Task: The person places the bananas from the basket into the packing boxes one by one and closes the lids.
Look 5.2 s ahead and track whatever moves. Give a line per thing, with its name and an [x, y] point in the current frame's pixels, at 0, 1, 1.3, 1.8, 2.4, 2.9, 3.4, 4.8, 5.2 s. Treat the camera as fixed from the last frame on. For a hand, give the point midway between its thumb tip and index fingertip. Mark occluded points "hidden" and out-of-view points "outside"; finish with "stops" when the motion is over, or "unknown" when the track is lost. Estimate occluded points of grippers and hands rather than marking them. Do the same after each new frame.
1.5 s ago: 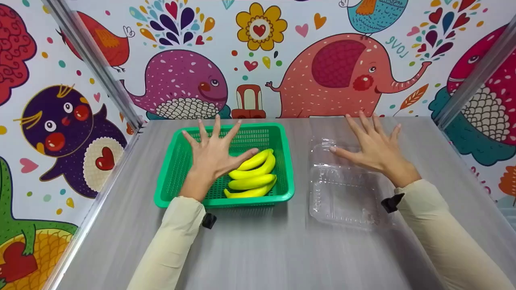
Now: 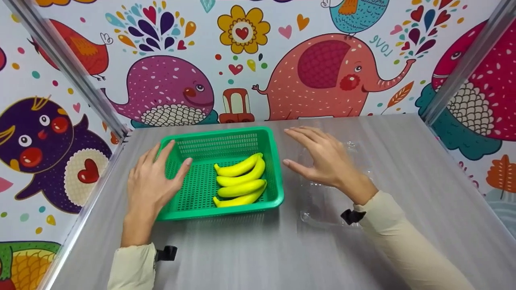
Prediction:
yellow banana: [241, 188] [241, 188] [241, 188] [241, 188] [233, 189] [233, 189] [227, 181] [273, 172] [293, 173]
left hand: [182, 154] [159, 170] [156, 171] stops
right hand: [285, 151] [251, 172] [240, 181] [231, 190] [235, 192] [237, 192] [233, 186] [279, 178] [298, 181]

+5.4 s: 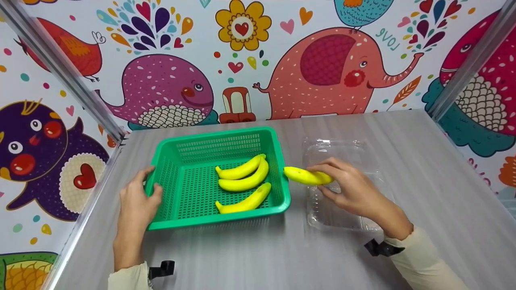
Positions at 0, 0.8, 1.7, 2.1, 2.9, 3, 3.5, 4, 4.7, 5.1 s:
yellow banana: [309, 176] [332, 185] [335, 194] [336, 194] [336, 194] [336, 194] [340, 196] stops
right hand: [313, 185] [337, 193] [339, 200] [339, 201] [338, 200] [338, 200] [331, 195] [315, 198] [276, 198] [260, 198]

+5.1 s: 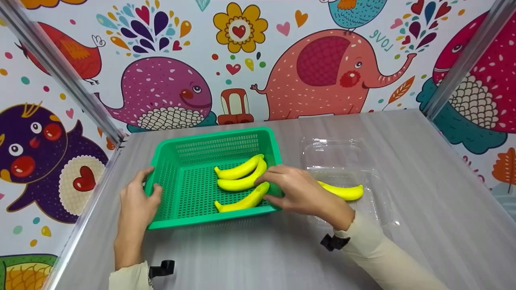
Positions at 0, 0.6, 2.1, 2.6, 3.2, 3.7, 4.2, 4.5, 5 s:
yellow banana: [245, 202] [245, 202] [238, 205] [238, 205] [236, 205] [233, 201] [230, 192] [230, 189] [236, 184]
right hand: [258, 197] [245, 196] [237, 206] [238, 209] [237, 209] [234, 204] [232, 196] [232, 193] [237, 190]

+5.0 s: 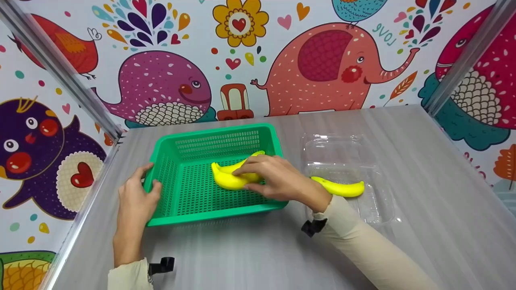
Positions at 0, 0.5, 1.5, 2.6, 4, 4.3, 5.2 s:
yellow banana: [236, 180] [244, 175] [298, 176] [328, 190] [333, 200] stops
right hand: [238, 186] [248, 183] [299, 183] [327, 196] [329, 206] stops

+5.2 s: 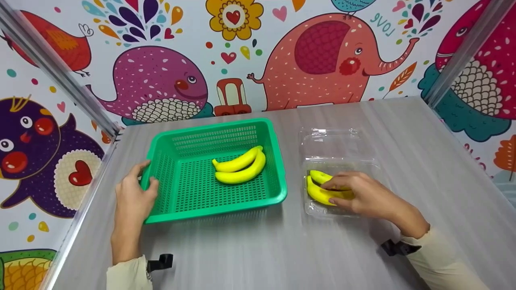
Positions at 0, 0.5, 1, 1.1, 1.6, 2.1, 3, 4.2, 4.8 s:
yellow banana: [329, 197] [349, 196] stops
yellow banana: [245, 175] [245, 175] [245, 175] [245, 175] [245, 175] [245, 175] [245, 175] [238, 177] [243, 185]
right hand: [325, 199] [310, 192] [286, 185] [282, 184] [266, 178] [255, 173] [243, 173] [243, 180] [249, 182]

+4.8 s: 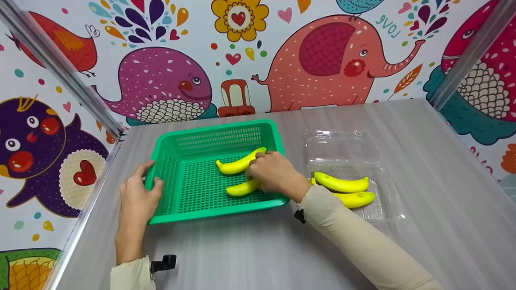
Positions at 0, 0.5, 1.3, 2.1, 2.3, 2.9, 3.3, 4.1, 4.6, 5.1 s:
yellow banana: [247, 187] [243, 183] [235, 170] [238, 170] [246, 169] [274, 168] [296, 171] [324, 173] [335, 178] [344, 179]
right hand: [253, 184] [246, 182] [237, 176] [244, 176] [251, 175] [278, 176] [298, 180] [322, 181] [335, 185] [344, 186]

